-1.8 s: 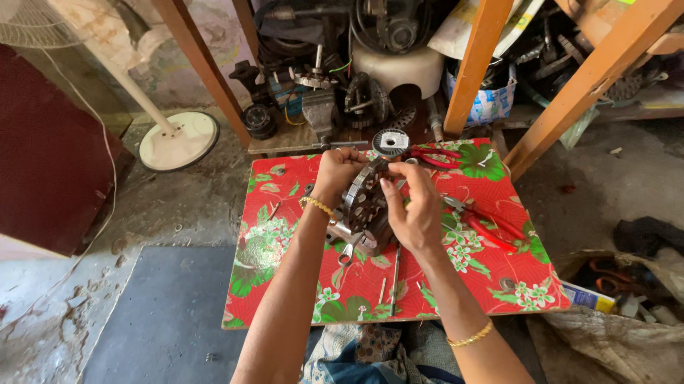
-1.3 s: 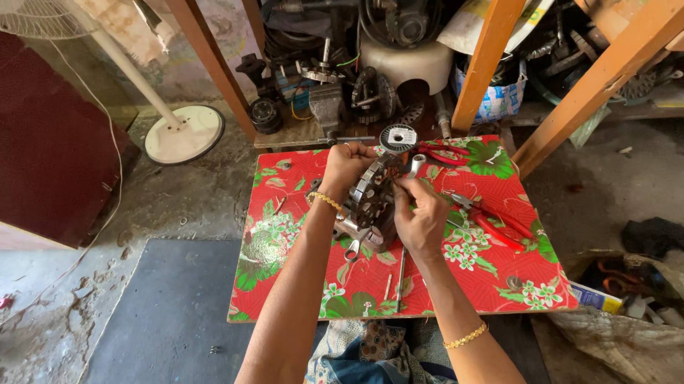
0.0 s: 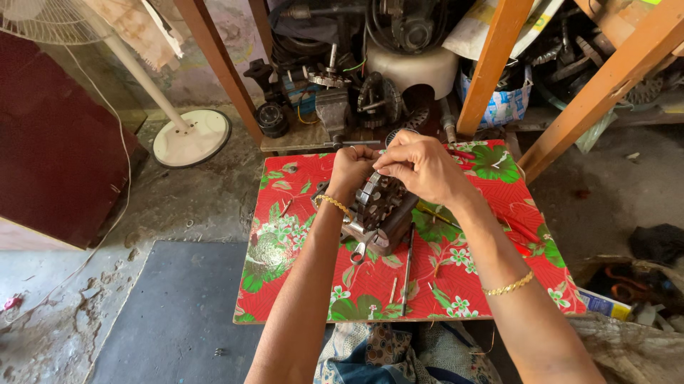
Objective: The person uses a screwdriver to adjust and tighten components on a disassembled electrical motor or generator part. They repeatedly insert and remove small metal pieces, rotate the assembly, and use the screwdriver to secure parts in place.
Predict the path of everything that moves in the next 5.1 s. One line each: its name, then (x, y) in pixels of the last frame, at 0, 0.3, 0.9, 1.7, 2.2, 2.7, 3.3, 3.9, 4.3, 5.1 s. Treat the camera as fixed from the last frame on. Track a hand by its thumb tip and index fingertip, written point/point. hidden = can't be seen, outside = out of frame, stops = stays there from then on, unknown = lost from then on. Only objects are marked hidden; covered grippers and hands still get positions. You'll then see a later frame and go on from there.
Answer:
yellow-handled screwdriver: (433, 212) (433, 212) (433, 212) (433, 212) (433, 212) (433, 212) (433, 212) (422, 208) (558, 160) (492, 160)
thin copper wire: (375, 169) (373, 168) (368, 160) (379, 157) (395, 168) (407, 186) (390, 150) hidden hidden hidden
left hand: (380, 161)/(381, 160) (379, 163)/(381, 160) (366, 157)/(376, 159) (380, 165)/(381, 162) (377, 169)/(381, 158) (378, 165)/(381, 156) (389, 150)/(380, 146) (391, 157)/(384, 154) stops
right hand: (380, 172)/(377, 165) (381, 173)/(374, 164) (383, 163)/(376, 159) (381, 156)/(392, 147) (408, 176)/(408, 169) (419, 205)/(409, 196) (464, 193)/(454, 189) (423, 218)/(433, 219) (506, 165)/(511, 167) (443, 166)/(445, 167)

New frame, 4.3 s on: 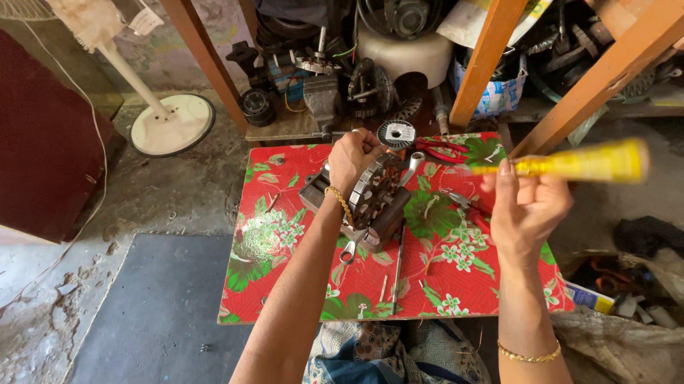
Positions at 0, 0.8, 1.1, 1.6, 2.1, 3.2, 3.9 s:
yellow-handled screwdriver: (566, 165) (494, 167) (484, 154) (476, 248) (469, 250) (498, 237) (478, 236)
right hand: (506, 166)/(510, 167) (438, 167)/(440, 168) (428, 165)/(428, 166) (429, 210)/(432, 214) (420, 211)/(425, 213) (454, 202)/(453, 205) (430, 204)/(431, 202)

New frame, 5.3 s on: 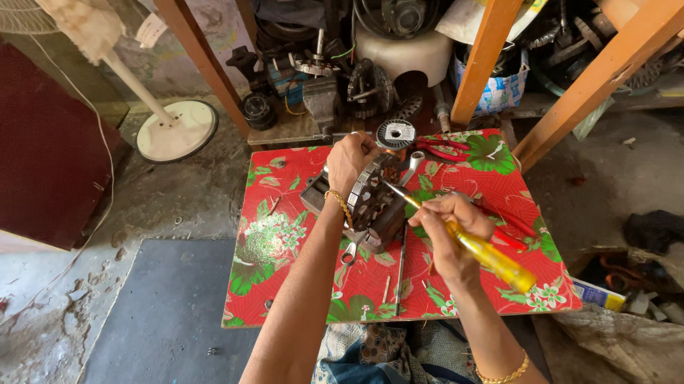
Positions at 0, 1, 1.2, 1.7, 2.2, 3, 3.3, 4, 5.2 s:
yellow-handled screwdriver: (470, 242) (498, 310) (494, 288) hidden hidden (441, 195) (437, 212) stops
thin copper wire: hidden hidden hidden hidden hidden hidden hidden (392, 179) (367, 167)
right hand: (427, 210)/(426, 208) (427, 218)/(430, 220) (420, 211)/(423, 214) (432, 201)/(428, 205) (487, 190)/(487, 191) (436, 198)/(450, 198) (448, 178)/(451, 182) (396, 186)/(395, 186) (367, 171)/(370, 164)

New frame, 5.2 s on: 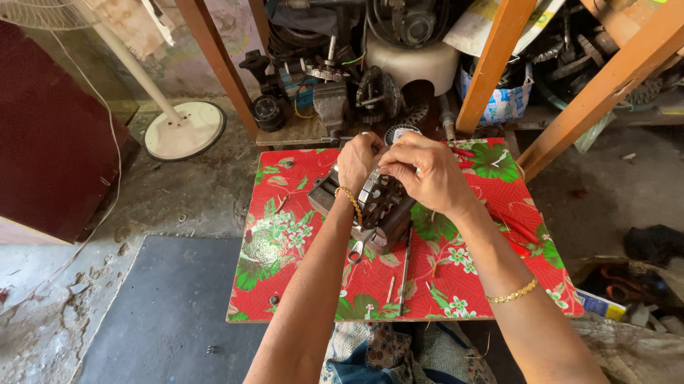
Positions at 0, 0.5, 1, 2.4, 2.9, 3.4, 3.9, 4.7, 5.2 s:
thin copper wire: (378, 167) (371, 162) (363, 161) (376, 156) (387, 159) (395, 163) (409, 188) (417, 222) (397, 192)
left hand: (387, 149)/(379, 147) (378, 149)/(375, 145) (383, 148)/(370, 148) (375, 171)/(378, 158) (377, 169)/(377, 163) (373, 175)/(376, 157) (374, 167)/(375, 153) (401, 231)/(413, 208) (395, 203)/(397, 197)
right hand: (381, 169)/(385, 162) (377, 163)/(382, 156) (369, 163)/(373, 154) (382, 157)/(388, 151) (398, 160)/(403, 156) (409, 170)/(410, 168) (416, 204)/(413, 197) (430, 238)/(426, 234) (405, 205)/(399, 185)

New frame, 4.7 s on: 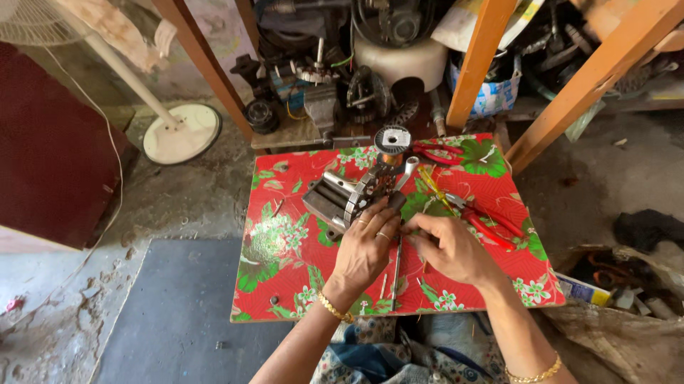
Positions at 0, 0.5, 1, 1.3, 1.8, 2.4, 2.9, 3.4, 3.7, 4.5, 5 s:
thin copper wire: (401, 227) (381, 201) (373, 197) (369, 182) (369, 182) (380, 170) (390, 172) (397, 195) (399, 199) (394, 189) (371, 189)
left hand: (386, 236)/(397, 214) (378, 213)/(380, 206) (376, 200)/(380, 201) (364, 158)/(364, 164) (360, 155)/(359, 164) (360, 168)/(360, 172) (355, 175)/(354, 163) (357, 182)/(353, 178) (388, 215)/(397, 185) (379, 197)/(380, 196) (366, 180)/(363, 183)
right hand: (413, 242)/(410, 238) (389, 212)/(383, 194) (379, 207)/(376, 202) (377, 203)/(375, 197) (378, 203)/(374, 197) (407, 180)/(400, 185) (418, 174)/(414, 188) (402, 202)/(396, 199) (404, 205)/(398, 212) (407, 184)/(408, 180) (376, 202)/(374, 197)

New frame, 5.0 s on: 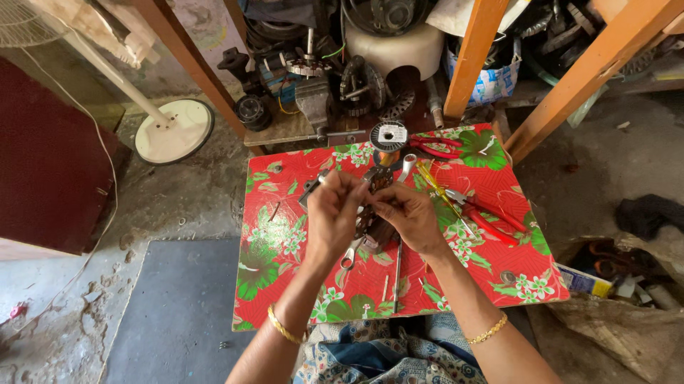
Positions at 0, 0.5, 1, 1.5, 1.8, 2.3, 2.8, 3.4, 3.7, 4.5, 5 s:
thin copper wire: (370, 195) (367, 183) (381, 180) (397, 205) (408, 234) (397, 204) (368, 193) (369, 186) (373, 182) (397, 218) (401, 229)
left hand: (364, 188)/(362, 190) (353, 155)/(352, 161) (357, 169)/(355, 169) (358, 179)/(358, 162) (370, 197)/(376, 183) (388, 222)/(390, 216) (361, 174)/(356, 179) (357, 161)/(357, 168) (356, 163)/(356, 170) (348, 169)/(347, 161) (382, 236)/(392, 218)
right hand: (376, 207)/(373, 202) (376, 198)/(375, 197) (397, 190)/(394, 196) (412, 214)/(418, 227) (416, 236)/(433, 248) (405, 214)/(401, 200) (374, 205)/(375, 198) (378, 205)/(376, 198) (387, 194)/(384, 196) (412, 228)/(413, 242) (412, 234)/(418, 248)

